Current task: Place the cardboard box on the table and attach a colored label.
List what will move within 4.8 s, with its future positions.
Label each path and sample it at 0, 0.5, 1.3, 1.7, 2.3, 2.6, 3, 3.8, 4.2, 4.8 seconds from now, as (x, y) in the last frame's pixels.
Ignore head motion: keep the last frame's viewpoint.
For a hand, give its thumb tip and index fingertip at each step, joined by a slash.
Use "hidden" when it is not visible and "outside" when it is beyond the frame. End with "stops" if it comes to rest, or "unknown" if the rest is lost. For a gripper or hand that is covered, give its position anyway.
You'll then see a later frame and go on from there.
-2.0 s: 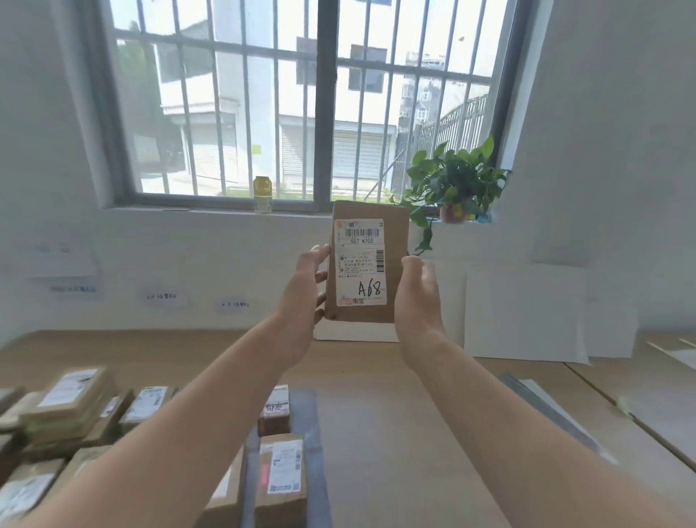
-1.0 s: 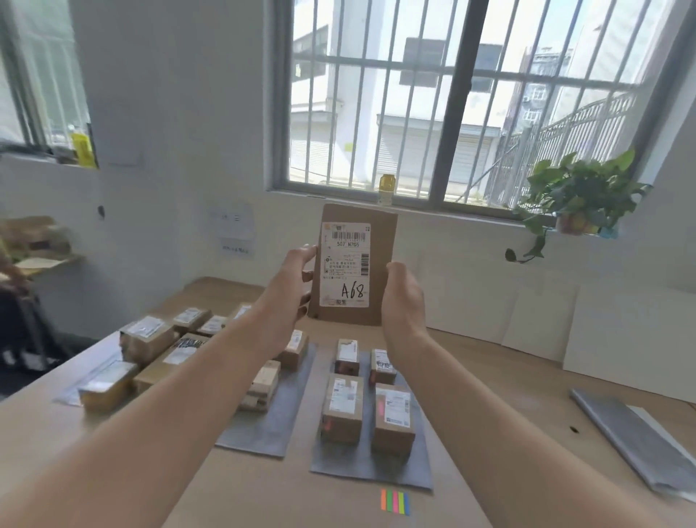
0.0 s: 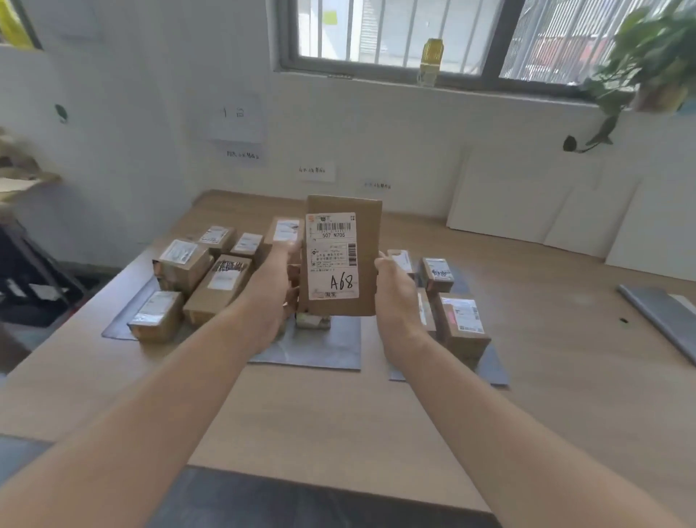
cardboard box marked A68: (340, 257) (336, 341) (332, 408) stops
left hand: (296, 242)/(322, 252) (306, 326)/(319, 329) (307, 390)/(321, 397) (317, 388)/(326, 400) (399, 362)/(403, 372) (444, 365)/(453, 378) (463, 370)/(471, 383) (454, 388)/(468, 388) (458, 398)/(460, 405) (457, 398)/(468, 404)
right hand: (381, 266)/(352, 261) (370, 343)/(349, 350) (355, 408)/(340, 408) (359, 403)/(345, 409) (424, 382)/(411, 394) (468, 385)/(464, 392) (489, 398)/(480, 391) (467, 411)/(472, 402) stops

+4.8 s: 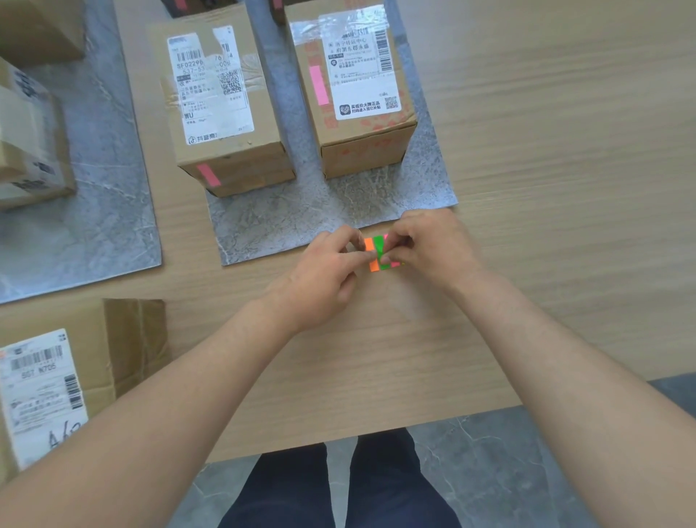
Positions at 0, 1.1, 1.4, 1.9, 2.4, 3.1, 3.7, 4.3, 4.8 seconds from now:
green sticky label: (381, 249) (382, 252) (398, 216) (337, 250) (155, 393) outside (57, 506) (54, 497) (61, 486)
left hand: (346, 270)/(375, 261) (361, 267)/(379, 267) (368, 271)/(376, 272) (337, 248)/(335, 263) (134, 373)/(133, 388) (9, 512)/outside (50, 488)/(49, 495) (44, 485)/(24, 484) (59, 477)/(41, 454)
right hand: (382, 261)/(385, 252) (395, 241)/(394, 241) (406, 216)/(409, 218) (350, 274)/(354, 268) (199, 375)/(186, 342) (79, 502)/(42, 463) (80, 490)/(61, 459) (80, 482)/(58, 457) (80, 480)/(61, 452)

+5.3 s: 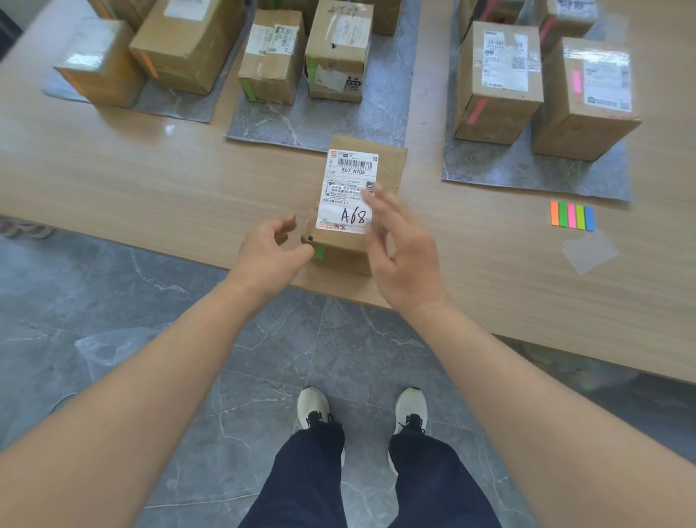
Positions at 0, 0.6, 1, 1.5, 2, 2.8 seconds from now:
cardboard box marked A68: (357, 201) (331, 166) (279, 33) outside outside outside
green sticky label: (320, 251) (299, 217) (229, 107) (232, 43) (220, 25) (230, 37)
left hand: (312, 245)/(298, 216) (257, 137)/(300, 158) outside/(207, 0) outside outside outside
right hand: (370, 226)/(366, 196) (387, 155)/(355, 164) outside/(306, 17) outside outside outside

